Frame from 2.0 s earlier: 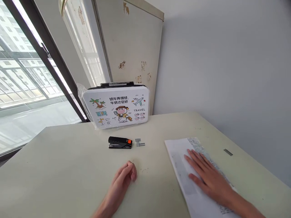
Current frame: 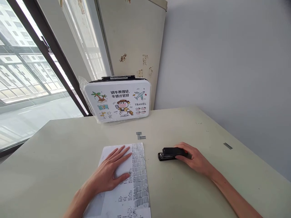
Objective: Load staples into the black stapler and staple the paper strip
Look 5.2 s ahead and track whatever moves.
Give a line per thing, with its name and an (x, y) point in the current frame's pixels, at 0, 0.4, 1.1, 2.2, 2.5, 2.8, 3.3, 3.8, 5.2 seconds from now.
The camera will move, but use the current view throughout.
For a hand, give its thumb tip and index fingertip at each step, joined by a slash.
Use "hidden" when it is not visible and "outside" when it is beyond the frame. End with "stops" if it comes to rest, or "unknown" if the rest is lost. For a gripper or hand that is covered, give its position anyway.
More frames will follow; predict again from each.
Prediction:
black stapler with orange button: (173, 154) (173, 154) (178, 154) (178, 155) (178, 155) (178, 155) (179, 156) (178, 158) (181, 175)
printed white paper: (122, 182) (122, 182) (122, 182) (122, 182) (122, 182) (122, 182) (122, 182) (122, 182) (131, 194)
silver staple strip: (143, 137) (143, 137) (143, 137) (155, 152) (157, 156) (159, 157) (158, 161) hidden hidden
left hand: (128, 174)/(132, 153) (132, 167)/(136, 153) (157, 161)/(154, 155) (156, 153)/(159, 151) (160, 158)/(160, 156) (160, 158)/(160, 157) (158, 164)/(157, 163) (168, 163)/(162, 156) outside
right hand: (177, 155)/(173, 152) (184, 144)/(177, 142) (179, 155)/(178, 152) (180, 158)/(179, 154) (180, 158)/(179, 154) (179, 157)/(178, 154) (179, 158)/(178, 155) (178, 159)/(177, 156) (183, 176)/(181, 171)

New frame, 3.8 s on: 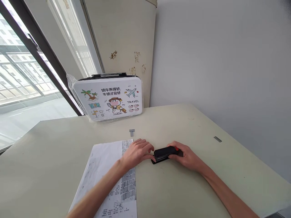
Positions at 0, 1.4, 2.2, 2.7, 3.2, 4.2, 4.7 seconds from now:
black stapler with orange button: (166, 154) (170, 169) (172, 172) (170, 173) (169, 173) (182, 168) (173, 172)
printed white paper: (108, 182) (120, 188) (142, 172) (143, 171) (144, 171) (145, 171) (141, 175)
left hand: (158, 159)/(152, 153) outside/(146, 213) outside/(171, 186) (165, 217)/(168, 187) unknown
right hand: (168, 155)/(167, 152) (172, 171)/(171, 166) (161, 151)/(157, 150) (155, 152)/(153, 150) (155, 152)/(154, 152) (152, 158)/(152, 149) (169, 176)/(164, 166)

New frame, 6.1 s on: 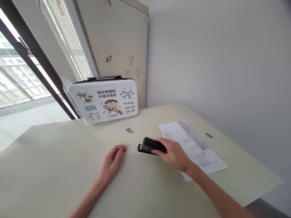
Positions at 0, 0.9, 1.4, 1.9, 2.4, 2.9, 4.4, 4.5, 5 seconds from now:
black stapler with orange button: (152, 147) (132, 148) (133, 149) (133, 149) (133, 148) (124, 158) (138, 139) (136, 138) (135, 137)
silver staple strip: hidden (113, 149) (112, 150) (113, 150) (113, 149) hidden (109, 160) (110, 160) (119, 160)
left hand: (123, 149)/(127, 150) (102, 146)/(106, 146) (101, 146)/(106, 145) (99, 144)/(107, 143) (100, 144)/(107, 143) (103, 150)/(112, 145) (118, 154)/(122, 151) (119, 154)/(122, 151) (117, 152)/(132, 152)
right hand: (154, 150)/(153, 144) (144, 139)/(141, 146) (136, 151)/(135, 147) (136, 151)/(135, 147) (135, 151)/(136, 148) (132, 160)/(121, 162) (137, 140)/(139, 136) (138, 139)/(139, 133) (124, 163)/(122, 162)

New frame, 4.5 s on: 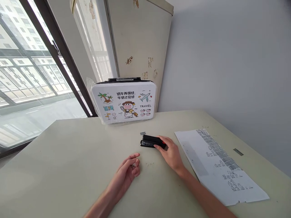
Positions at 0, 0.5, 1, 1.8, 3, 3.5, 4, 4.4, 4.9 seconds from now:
black stapler with orange button: (153, 142) (153, 141) (153, 141) (153, 141) (153, 141) (153, 141) (153, 141) (153, 141) (171, 147)
printed white paper: (216, 162) (216, 162) (216, 162) (216, 162) (215, 165) (185, 177) (142, 195) (135, 191) (135, 191)
silver staple strip: (133, 166) (144, 167) (238, 151) (241, 152) stops
left hand: (138, 159)/(140, 155) (137, 156)/(151, 158) (139, 155)/(151, 162) (144, 162)/(138, 174) (144, 163)/(142, 171) (148, 170)/(151, 181) (150, 184)/(155, 166) (145, 182)/(151, 168) (135, 172)/(142, 160)
right hand: (156, 143)/(156, 137) (142, 169)/(141, 167) (238, 155)/(240, 157) (154, 178)/(153, 183) (209, 166)/(202, 155) unknown

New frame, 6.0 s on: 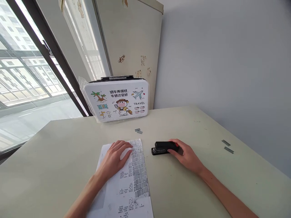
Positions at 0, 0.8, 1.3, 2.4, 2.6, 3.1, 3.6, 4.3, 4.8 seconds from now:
black stapler with orange button: (165, 148) (167, 153) (168, 152) (171, 151) (171, 151) (171, 151) (171, 151) (171, 152) (165, 161)
silver staple strip: (140, 132) (146, 136) hidden (136, 147) (142, 150) (145, 150) (149, 152) (153, 156) hidden
left hand: (131, 151)/(134, 148) (144, 137)/(148, 136) (155, 156)/(154, 155) (137, 147)/(141, 144) (142, 148)/(144, 146) (145, 152)/(146, 148) (149, 153)/(150, 152) (150, 158)/(150, 157) (161, 169)/(154, 163)
right hand: (170, 148)/(168, 143) (171, 153)/(169, 149) (171, 153)/(169, 149) (175, 153)/(173, 150) (175, 153)/(173, 149) (175, 153)/(173, 149) (175, 152)/(173, 149) (175, 152)/(173, 150) (169, 161)/(164, 156)

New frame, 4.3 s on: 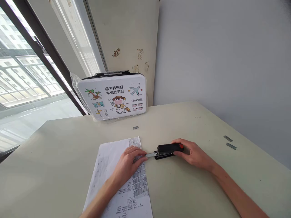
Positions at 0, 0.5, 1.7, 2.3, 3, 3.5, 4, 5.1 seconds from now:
black stapler with orange button: (170, 150) (163, 160) (168, 159) (175, 166) (172, 167) stops
printed white paper: (120, 180) (120, 180) (126, 183) (143, 167) (149, 166) stops
left hand: (147, 157)/(147, 156) (158, 168)/(152, 162) outside/(151, 205) outside/(172, 186) (164, 201)/(170, 179) (166, 202)/(172, 181) (165, 202)/(171, 180) (166, 199)/(171, 179)
right hand: (174, 151)/(171, 148) (167, 160)/(162, 155) (171, 160)/(169, 156) (175, 154)/(170, 151) (158, 150)/(157, 145) (159, 151)/(157, 146) (160, 149)/(157, 146) (161, 152)/(158, 146)

